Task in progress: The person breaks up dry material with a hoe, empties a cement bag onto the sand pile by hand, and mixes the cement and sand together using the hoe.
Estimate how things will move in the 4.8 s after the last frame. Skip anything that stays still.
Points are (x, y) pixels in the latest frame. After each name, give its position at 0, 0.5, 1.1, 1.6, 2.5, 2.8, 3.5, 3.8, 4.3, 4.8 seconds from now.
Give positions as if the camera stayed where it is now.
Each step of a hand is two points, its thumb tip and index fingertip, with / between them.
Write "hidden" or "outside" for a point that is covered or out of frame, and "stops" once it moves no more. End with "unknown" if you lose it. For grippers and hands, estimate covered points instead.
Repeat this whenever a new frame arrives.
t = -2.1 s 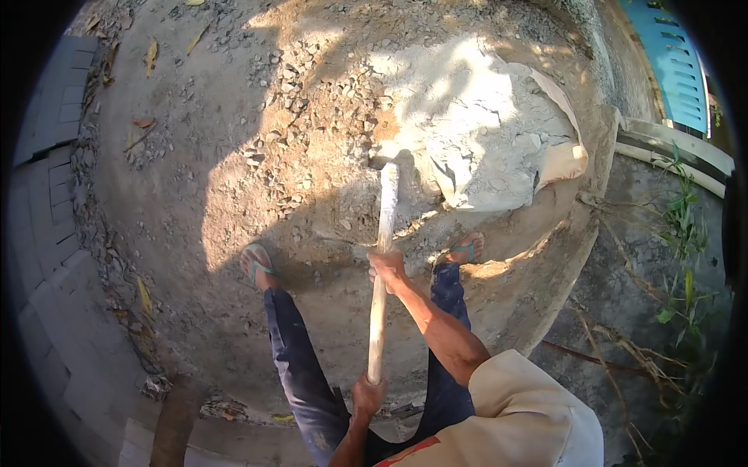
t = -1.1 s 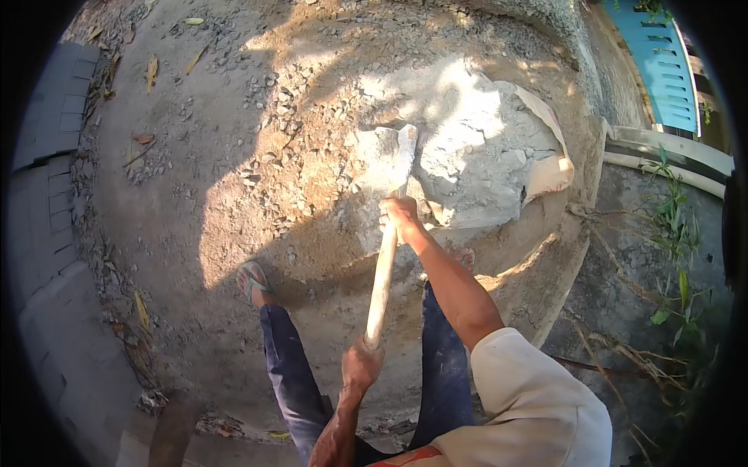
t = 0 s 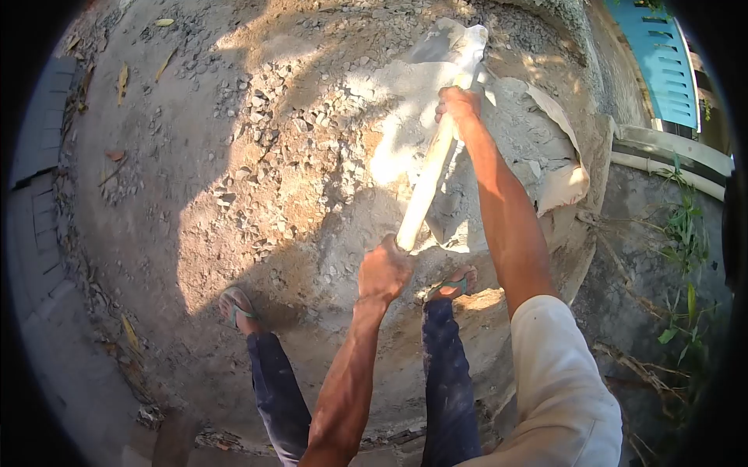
wooden-handled hoe: (443, 134) (403, 239) (388, 322) (480, 82) (394, 308) (400, 318) (392, 134) (384, 244) (390, 356) (472, 105)
left hand: (409, 255)/(395, 241) (396, 378)/(379, 366) (380, 444)/(371, 441) (461, 185)/(448, 190) (391, 435)/(378, 426) (390, 442)/(385, 435) (402, 278)/(392, 271) (394, 400)/(379, 389) outside (475, 223)/(468, 217)
right hand: (439, 89)/(443, 93) (389, 207)/(393, 212) (370, 360)/(376, 359) (465, 64)/(467, 73) (375, 334)/(382, 338) (376, 386)/(390, 377) (380, 140)/(399, 136) (365, 266)/(365, 279) (376, 398)/(384, 393) (457, 96)/(459, 107)

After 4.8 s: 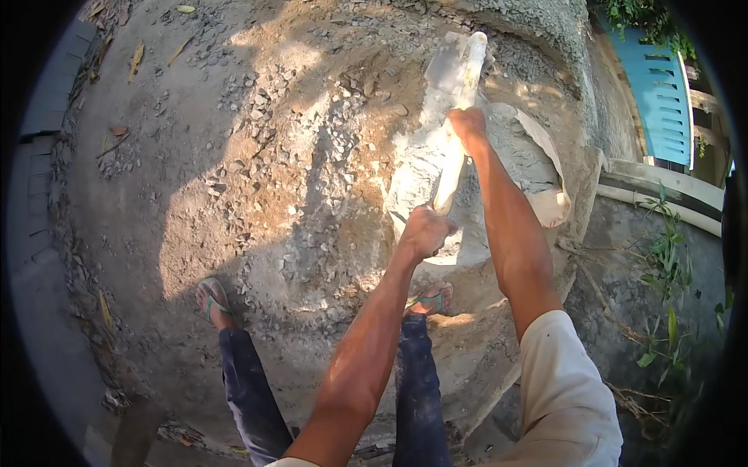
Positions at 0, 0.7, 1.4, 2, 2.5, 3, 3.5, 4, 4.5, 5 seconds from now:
wooden-handled hoe: (460, 123) (361, 256) (458, 262) (416, 256) (326, 136) (357, 295) (346, 228) (302, 239) (348, 335) (437, 60)
left hand: (452, 231)/(446, 227) (366, 401)/(359, 396) (382, 410)/(372, 393) (357, 416)/(345, 402) (317, 272)/(307, 256) (359, 423)/(345, 420) (345, 387)/(331, 378) (341, 378)/(332, 370) (373, 458)/(364, 454) (415, 156)/(403, 153)
right hand: (448, 115)/(449, 125) (347, 273)/(354, 282) (418, 293)/(434, 289) (367, 305)/(387, 298) (311, 134)/(315, 141) (338, 330)/(344, 334) (313, 291)/(326, 295) (290, 268)/(296, 274) (337, 399)/(345, 402) (418, 57)/(426, 63)

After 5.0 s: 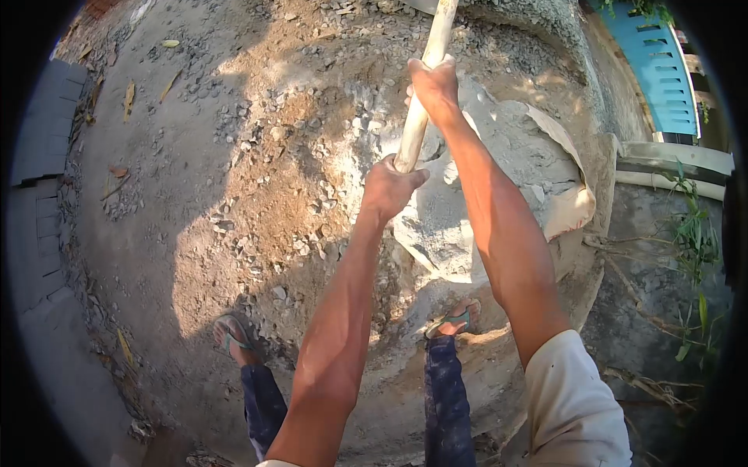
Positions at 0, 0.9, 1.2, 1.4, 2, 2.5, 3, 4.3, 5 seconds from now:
wooden-handled hoe: (432, 61) (390, 247) (337, 345) (342, 399) (465, 250) (409, 341) (357, 274) (337, 383) (373, 380)
left hand: (423, 175)/(410, 172) (393, 400)/(384, 395) outside outside (416, 420)/(404, 404) outside (376, 411)/(367, 395) outside outside
right hand: (410, 61)/(421, 67) (372, 278)/(383, 284) (318, 383)/(338, 371) (314, 368)/(324, 371) (462, 173)/(464, 174) (384, 302)/(403, 291) (340, 202)/(345, 205) (321, 348)/(325, 356) (427, 378)/(410, 366)

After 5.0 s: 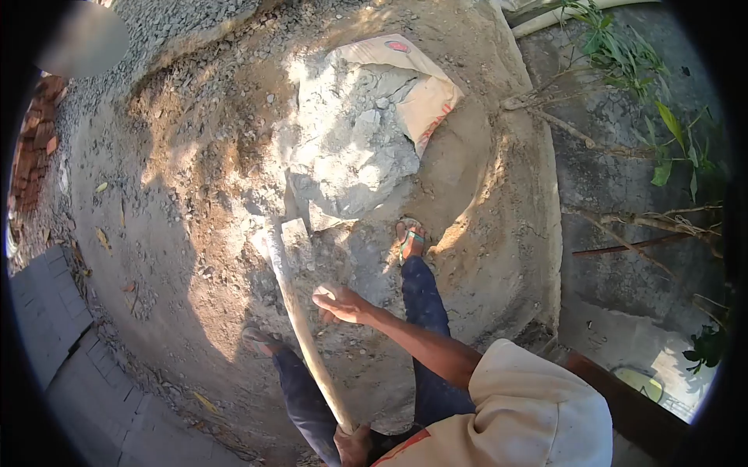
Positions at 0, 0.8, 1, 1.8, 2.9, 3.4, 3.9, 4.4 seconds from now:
wooden-handled hoe: (297, 315) (298, 235) (297, 234) (284, 261) (284, 291) (274, 309) (270, 313) (257, 314)
brown paper cement bag: (380, 111) (391, 93) (389, 92) (395, 108) (399, 149) (396, 187) (376, 196) (383, 204)
left hand: (363, 425)/(355, 416) (358, 300)/(327, 306) (356, 298)/(328, 299) (325, 333)/(297, 323) (327, 364)/(305, 358) (304, 371)/(289, 370) (295, 384)/(287, 379) (267, 380)/(261, 378)
right hand: (313, 301)/(316, 297) (445, 69)/(449, 84) (447, 71)/(449, 90) (440, 103)/(436, 115) (440, 159)/(430, 168) (433, 199)/(410, 198) (420, 202)/(401, 197) (396, 220)/(383, 219)

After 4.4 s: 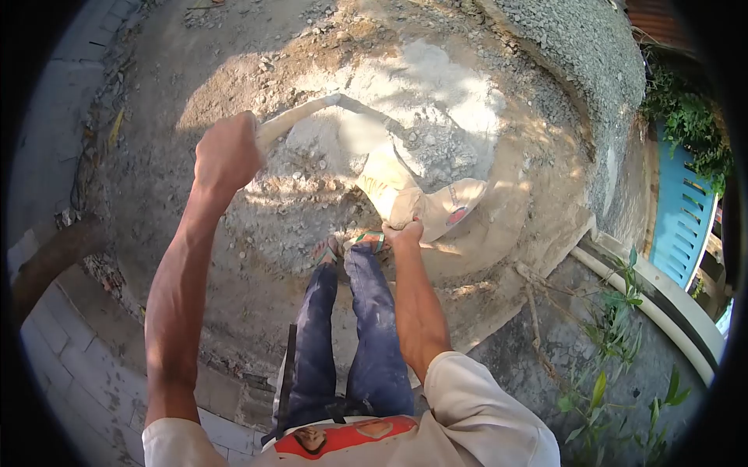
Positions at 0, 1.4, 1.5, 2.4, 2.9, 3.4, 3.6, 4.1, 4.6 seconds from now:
wooden-handled hoe: (286, 119) (310, 109) stops
brown paper cement bag: (415, 198) (450, 214) (470, 219) (508, 234) (497, 234) (498, 274) (495, 286) (483, 272) (457, 269)
left hand: (249, 145)/(247, 137) (402, 188)/(404, 188) (439, 196)/(439, 194) (477, 244)/(461, 239) (473, 230)/(466, 236) (483, 280)/(480, 277) (477, 285)/(475, 283) (456, 290)/(455, 298) (418, 269)/(399, 251)
right hand: (414, 214)/(406, 204) (459, 239)/(444, 239) (477, 242)/(466, 244) (535, 260)/(536, 263) (528, 244)/(524, 243) (524, 282)/(515, 279) (526, 287)/(515, 282) (522, 252)/(541, 244) (488, 271)/(496, 268)

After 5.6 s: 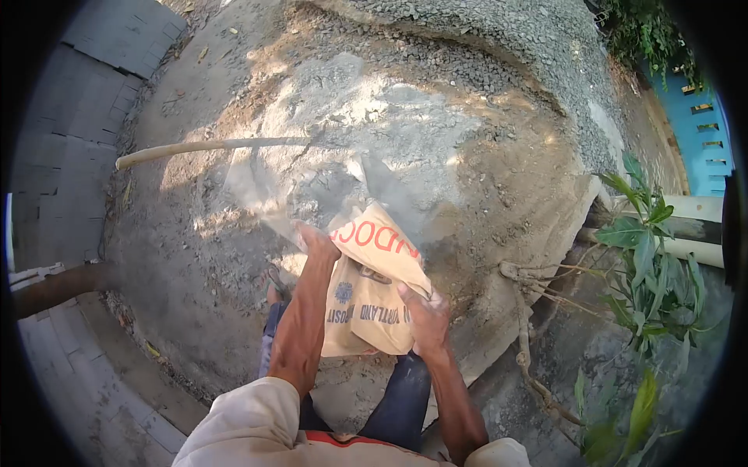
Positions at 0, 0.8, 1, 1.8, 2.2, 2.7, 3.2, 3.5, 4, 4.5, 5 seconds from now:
brown paper cement bag: (368, 283) (376, 308) (269, 352) (326, 386) (346, 423) (339, 451) (305, 438) (234, 464) (266, 424) (283, 391) (212, 301)
left hand: (294, 220)/(321, 216) (321, 317)/(374, 318) (258, 356)/(308, 358) (270, 449)/(253, 437) (280, 461)/(267, 457) (220, 453)/(214, 448) outside unknown
right hand: (400, 292)/(401, 282) (407, 200)/(388, 198) (266, 338)/(277, 259) (420, 393)/(406, 389) (414, 419)/(400, 417) (475, 438)/(459, 413) (480, 385)/(472, 369) (460, 409)/(441, 396) outside outside (114, 302)/(175, 286)

